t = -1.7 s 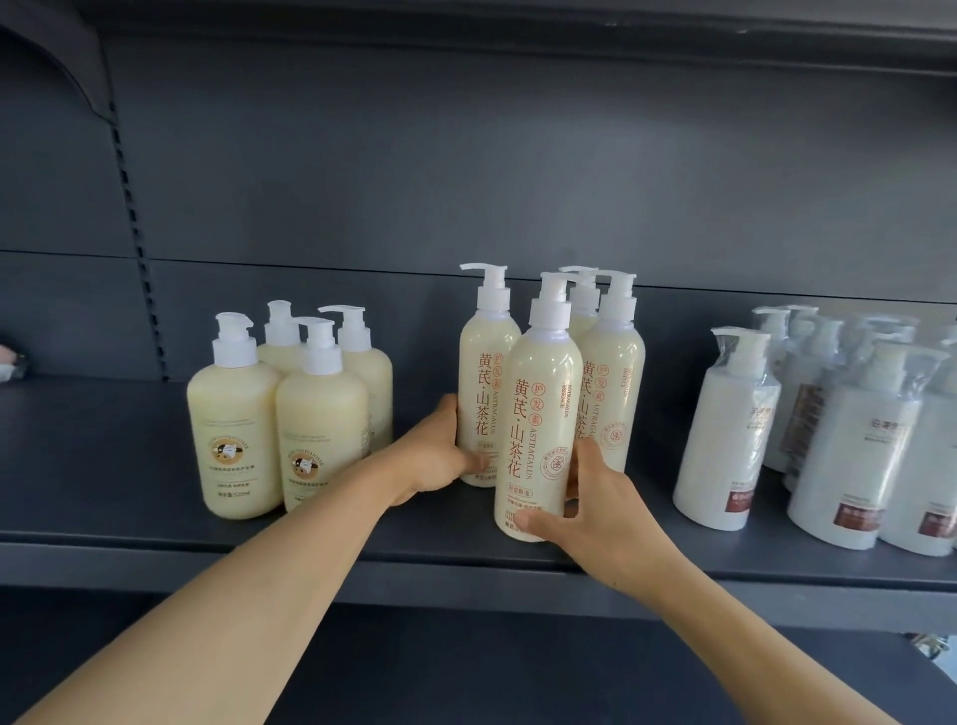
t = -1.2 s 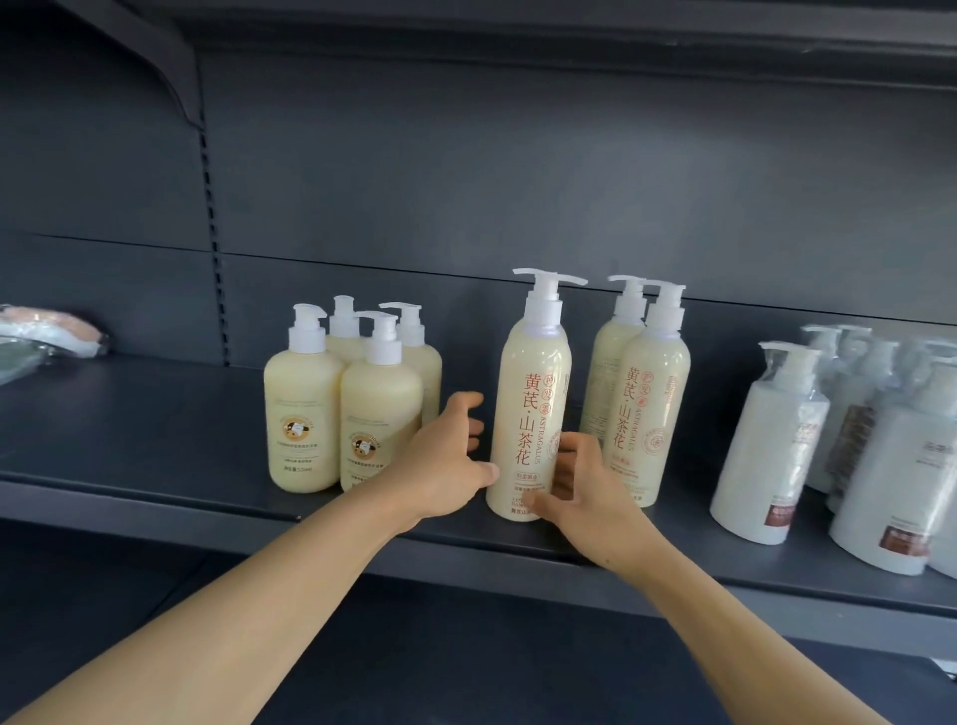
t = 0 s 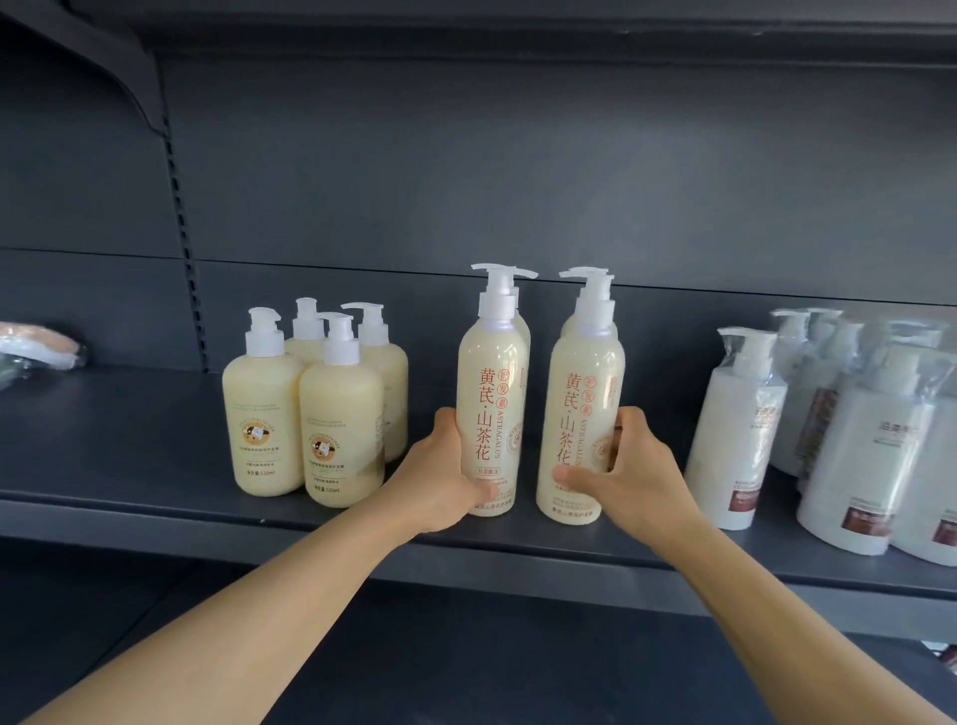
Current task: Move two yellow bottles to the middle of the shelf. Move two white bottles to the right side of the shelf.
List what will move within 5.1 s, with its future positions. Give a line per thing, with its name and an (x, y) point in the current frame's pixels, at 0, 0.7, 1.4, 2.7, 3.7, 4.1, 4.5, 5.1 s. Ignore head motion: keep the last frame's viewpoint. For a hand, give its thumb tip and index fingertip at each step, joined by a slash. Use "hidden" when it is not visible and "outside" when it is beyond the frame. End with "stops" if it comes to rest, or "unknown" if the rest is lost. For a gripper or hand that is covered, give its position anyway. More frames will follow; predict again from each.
tall pale yellow pump bottle: (580, 411) (563, 414) (565, 420) (565, 420) (565, 420) (562, 414) (559, 407) (559, 404)
tall pale yellow pump bottle: (570, 329) (570, 329) (613, 354) (590, 332) (542, 331) stops
left hand: (494, 486)/(472, 421) (506, 476)/(472, 408) (568, 247)/(573, 261) (538, 240)/(544, 253) (515, 247)/(479, 192) (498, 485)/(459, 381) (504, 495)/(485, 413) (506, 491)/(484, 414)
right hand: (554, 470)/(594, 418) (543, 473)/(577, 412) (595, 277)/(589, 291) (554, 282)/(555, 291) (626, 229)/(613, 200) (545, 515)/(594, 386) (522, 502)/(571, 399) (522, 500)/(567, 403)

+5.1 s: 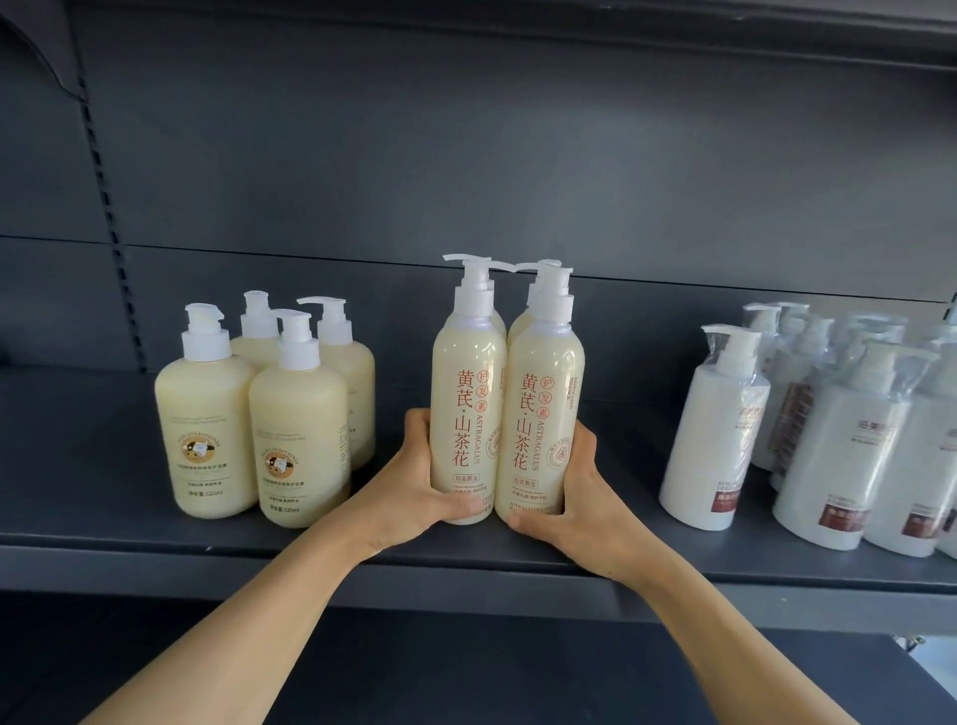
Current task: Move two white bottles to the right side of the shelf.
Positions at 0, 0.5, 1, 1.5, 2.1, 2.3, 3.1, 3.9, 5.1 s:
white pump bottle with maroon label: (715, 438) (715, 438) (715, 438) (727, 437) (695, 417) (669, 399) (675, 381) (766, 360) (766, 360)
white pump bottle with maroon label: (840, 456) (840, 456) (840, 456) (840, 456) (842, 434) (786, 407) (808, 373) stops
white pump bottle with maroon label: hidden hidden hidden hidden (827, 437) (827, 437) (827, 437) (824, 427) (677, 410)
white pump bottle with maroon label: hidden hidden hidden hidden hidden hidden (791, 399) (791, 399) (772, 422)
left hand: (484, 501)/(459, 418) (474, 470)/(447, 418) (654, 493)/(662, 407) (747, 472)/(695, 403) (700, 451)/(652, 393) (671, 432)/(629, 382) (658, 409)/(605, 336) (854, 416)/(813, 355) (669, 329)/(692, 333)
right hand: (502, 511)/(547, 404) (532, 522)/(556, 462) (748, 500)/(767, 436) (922, 339)/(902, 284) (777, 329)/(755, 331) (736, 317)/(713, 316) (762, 299)/(731, 273) (924, 304)/(871, 323) (791, 336)/(775, 336)

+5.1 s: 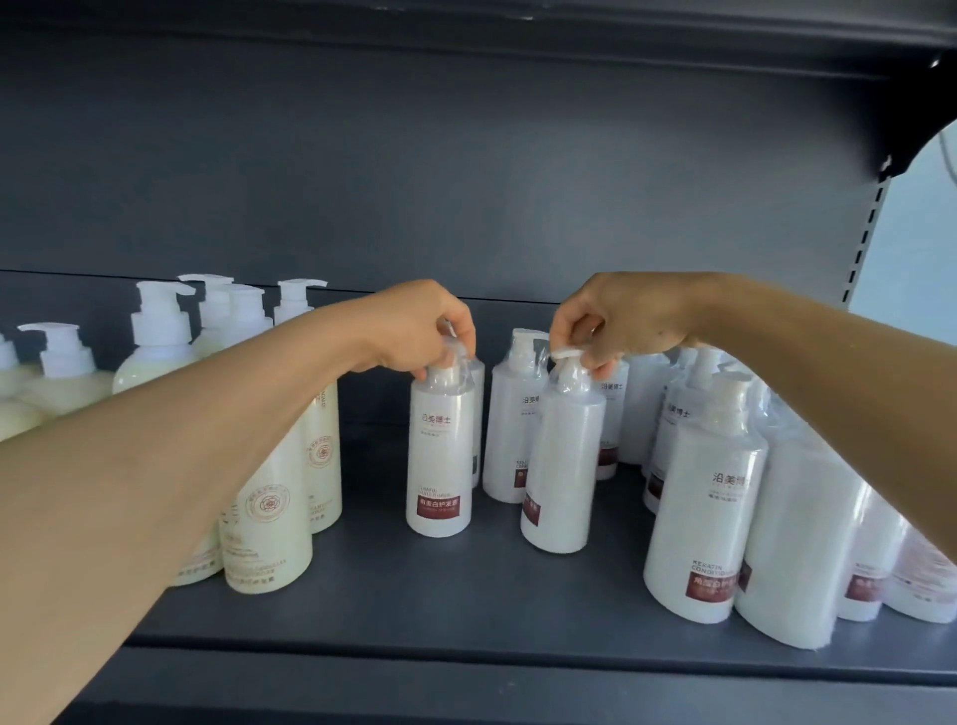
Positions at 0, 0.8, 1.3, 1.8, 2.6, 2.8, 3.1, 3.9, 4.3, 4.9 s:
white pump bottle with maroon label: (441, 448) (437, 449) (443, 444) (445, 442) (450, 436) (451, 436) (451, 432) (439, 407) stops
white pump bottle with maroon label: (564, 460) (520, 458) (510, 453) (510, 450) (512, 444) (513, 444) (512, 444) (502, 410) stops
white pump bottle with maroon label: (706, 511) (706, 511) (706, 511) (706, 511) (706, 511) (706, 511) (706, 511) (715, 516) (704, 514) (441, 502)
white pump bottle with maroon label: (800, 531) (800, 531) (800, 531) (800, 531) (800, 531) (800, 531) (800, 531) (855, 549) (864, 557) (564, 517)
left hand: (447, 356)/(472, 360) (436, 367)/(475, 351) (461, 358)/(474, 341) (461, 475)/(419, 379) (468, 501)/(439, 441) (468, 501)/(439, 441) (467, 503)/(438, 446) (765, 476)/(698, 376) (747, 480)/(697, 412) (496, 465)/(437, 409)
right hand: (585, 362)/(558, 362) (539, 360)/(522, 356) (534, 351)/(508, 349) (513, 476)/(558, 394) (487, 523)/(525, 478) (490, 518)/(528, 478) (488, 520)/(531, 483) (869, 412)/(842, 357) (827, 423)/(814, 390) (571, 395)/(537, 379)

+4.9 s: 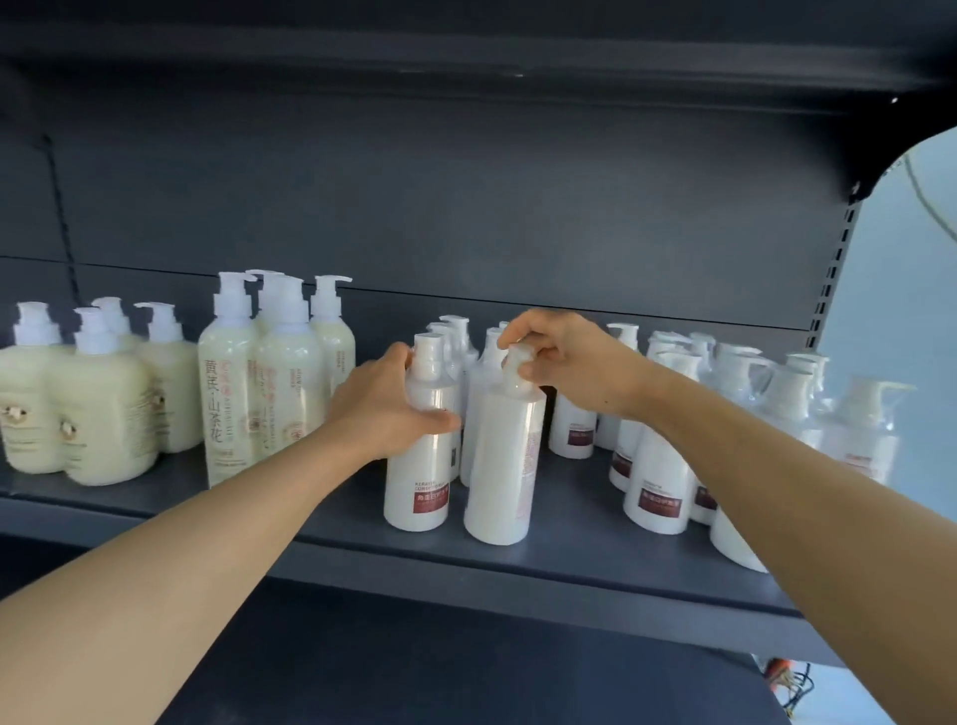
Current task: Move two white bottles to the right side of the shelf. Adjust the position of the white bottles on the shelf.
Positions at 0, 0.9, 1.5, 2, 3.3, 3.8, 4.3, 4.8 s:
white pump bottle with maroon label: (505, 453) (486, 447) stops
white pump bottle with maroon label: (574, 423) (574, 423) (574, 423) (574, 423) (574, 423) (580, 391) (572, 397) (554, 406)
white pump bottle with maroon label: (609, 426) (609, 426) (609, 426) (609, 426) (609, 426) (609, 426) (609, 426) (617, 362)
left hand: (463, 416)/(424, 374) (430, 501)/(419, 423) (432, 508)/(422, 441) (425, 504)/(416, 443) (490, 325)/(486, 264) (588, 315)/(595, 300) (580, 334)/(577, 341) (564, 339)/(562, 343)
right hand: (521, 365)/(496, 351) (487, 393)/(527, 364) (455, 502)/(495, 464) (454, 501)/(498, 460) (613, 370)/(607, 341) (681, 294)/(648, 304) (658, 317)/(636, 325) (625, 339)/(636, 338)

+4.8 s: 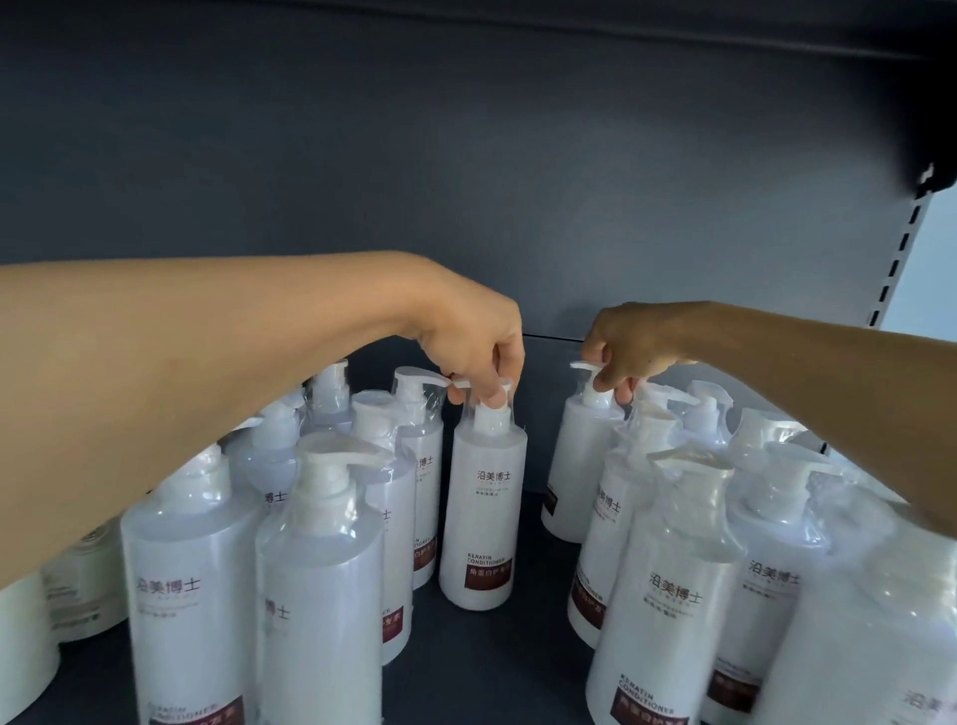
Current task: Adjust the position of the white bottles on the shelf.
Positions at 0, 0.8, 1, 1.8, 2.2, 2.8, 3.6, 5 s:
white pump bottle with maroon label: (483, 505) (468, 570) (463, 575) (456, 582) (456, 582) (454, 583) (457, 571) hidden
white pump bottle with maroon label: (580, 460) (548, 490) (541, 490) (513, 497) (506, 488) (512, 498) stops
white pump bottle with maroon label: (665, 613) (665, 613) (665, 613) (665, 613) (665, 613) (665, 613) (663, 624) (429, 681)
left hand: (501, 398)/(499, 404) (508, 432)/(491, 432) (497, 435)/(482, 437) (418, 403)/(430, 387) (420, 403)/(427, 392) (457, 437)/(454, 425) (493, 450)/(492, 424) (221, 624)/(120, 383)
right hand: (597, 389)/(612, 388) (566, 407)/(537, 402) (558, 401)/(535, 403) (514, 413)/(484, 405) (508, 409)/(474, 405) (564, 365)/(512, 350) (673, 486)/(636, 464) (466, 567)/(550, 433)

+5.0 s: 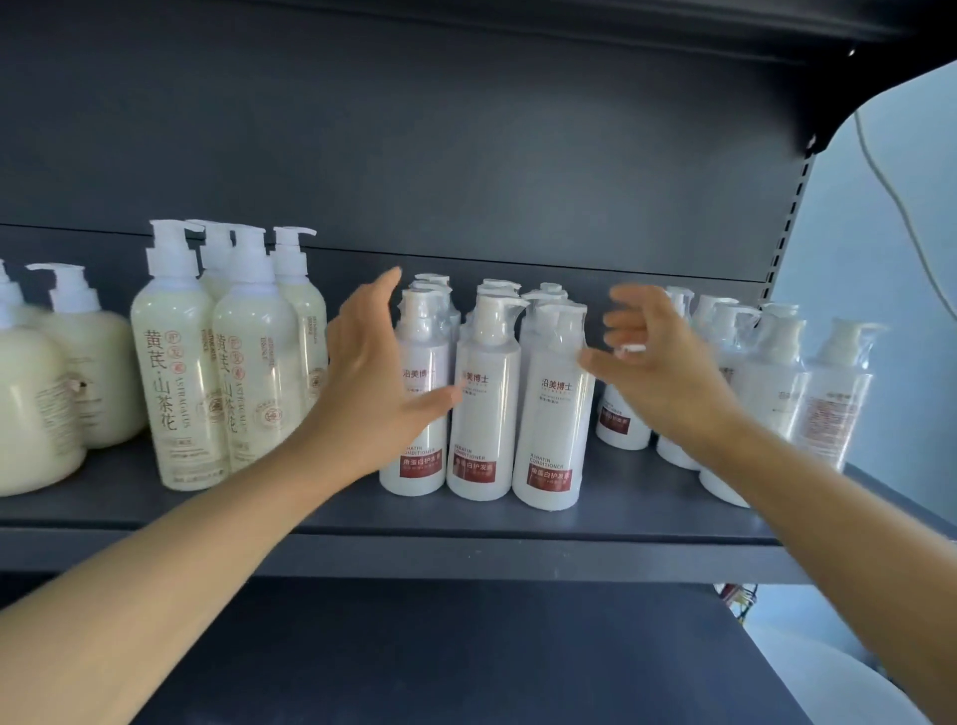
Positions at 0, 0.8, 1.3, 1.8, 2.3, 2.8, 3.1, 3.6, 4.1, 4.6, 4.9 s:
white pump bottle with maroon label: (417, 401) (413, 403) (440, 435) stops
white pump bottle with maroon label: (625, 407) (625, 407) (625, 407) (625, 407) (627, 387) (583, 381) (582, 380) (573, 375) (576, 341) stops
white pump bottle with maroon label: (703, 374) (703, 374) (703, 374) (703, 374) (710, 392) (665, 396) (652, 396) (620, 399) (600, 397) (594, 404) (594, 404)
left hand: (457, 384)/(397, 263) (434, 467)/(395, 401) (451, 428)/(396, 328) (658, 293)/(669, 248) (655, 307)/(642, 314) (618, 304)/(584, 307) (606, 305)/(591, 303) (608, 303)/(583, 302) (583, 282)/(579, 279) (623, 272)/(617, 270) (653, 285)/(656, 279)
right hand: (577, 348)/(609, 286) (533, 488)/(560, 433) (578, 472)/(607, 409) (786, 271)/(753, 255) (713, 323)/(707, 327) (669, 322)/(663, 320) (652, 324)/(658, 319) (630, 320)/(618, 304) (609, 319)/(601, 306) (719, 268)/(689, 268) (720, 305)/(705, 305)

